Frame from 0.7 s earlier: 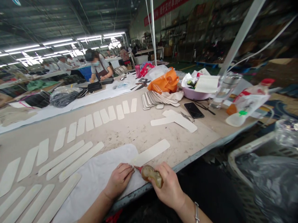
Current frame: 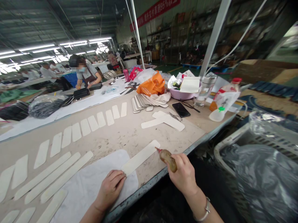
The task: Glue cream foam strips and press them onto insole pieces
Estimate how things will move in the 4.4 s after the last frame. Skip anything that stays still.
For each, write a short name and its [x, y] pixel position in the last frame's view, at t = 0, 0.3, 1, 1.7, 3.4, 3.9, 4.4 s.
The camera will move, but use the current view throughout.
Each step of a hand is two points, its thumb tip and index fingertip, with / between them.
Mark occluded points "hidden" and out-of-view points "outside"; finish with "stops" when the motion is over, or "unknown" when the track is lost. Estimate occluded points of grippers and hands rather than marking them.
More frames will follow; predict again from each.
glue squeeze bottle with red nozzle: [167, 159] [148, 175] [168, 154] [169, 153] hidden [170, 164] [179, 158]
cream foam strip: [140, 159] [141, 158] [140, 158] [139, 158] outside [59, 221] [60, 211]
left hand: [124, 178]/[127, 176] [124, 178]/[127, 176] [124, 178]/[127, 176] [123, 178]/[126, 176] outside unknown
right hand: [169, 162]/[170, 158] [153, 179]/[150, 175] [169, 156]/[171, 152] [171, 155]/[173, 151] unknown

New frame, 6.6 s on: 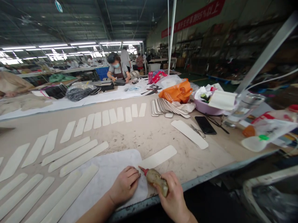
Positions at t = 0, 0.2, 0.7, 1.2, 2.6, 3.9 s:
glue squeeze bottle with red nozzle: [156, 181] [164, 175] [184, 165] [173, 173] [174, 183] [196, 167]
right hand: [159, 184]/[159, 180] [166, 179]/[167, 175] [185, 168]/[188, 164] [175, 175]/[178, 171] [179, 187]/[177, 181] [196, 170]/[201, 167]

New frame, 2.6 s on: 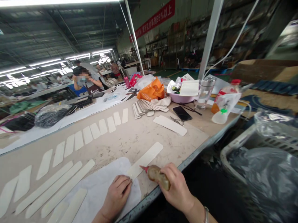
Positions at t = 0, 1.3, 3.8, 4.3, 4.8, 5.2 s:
glue squeeze bottle with red nozzle: [158, 177] [175, 155] hidden [189, 161] [194, 160] [198, 160]
cream foam strip: [145, 160] [144, 161] [97, 145] [101, 142] stops
cream foam strip: [172, 126] [172, 126] [172, 126] [172, 126] [172, 121] [161, 140]
left hand: [130, 184]/[133, 182] [130, 183]/[132, 181] [85, 145]/[85, 144] [155, 126]/[156, 126] [162, 122]/[161, 123] [153, 151]/[151, 150]
right hand: [163, 178]/[160, 174] [176, 157]/[179, 153] unknown

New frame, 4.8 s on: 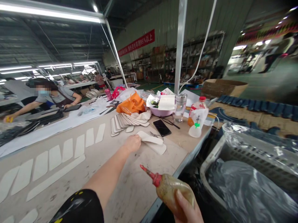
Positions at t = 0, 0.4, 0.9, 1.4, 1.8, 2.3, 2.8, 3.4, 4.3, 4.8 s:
glue squeeze bottle with red nozzle: [170, 194] [174, 193] [156, 203] [139, 214] outside outside [134, 203] outside [139, 216] outside
cream foam strip: [150, 138] [135, 166] [129, 174] [109, 201] [112, 198] [113, 199] [112, 201] [113, 200] [112, 202] [115, 200]
left hand: [139, 140]/[139, 141] [125, 182]/[123, 181] [110, 191]/[112, 193] outside outside outside outside outside outside outside

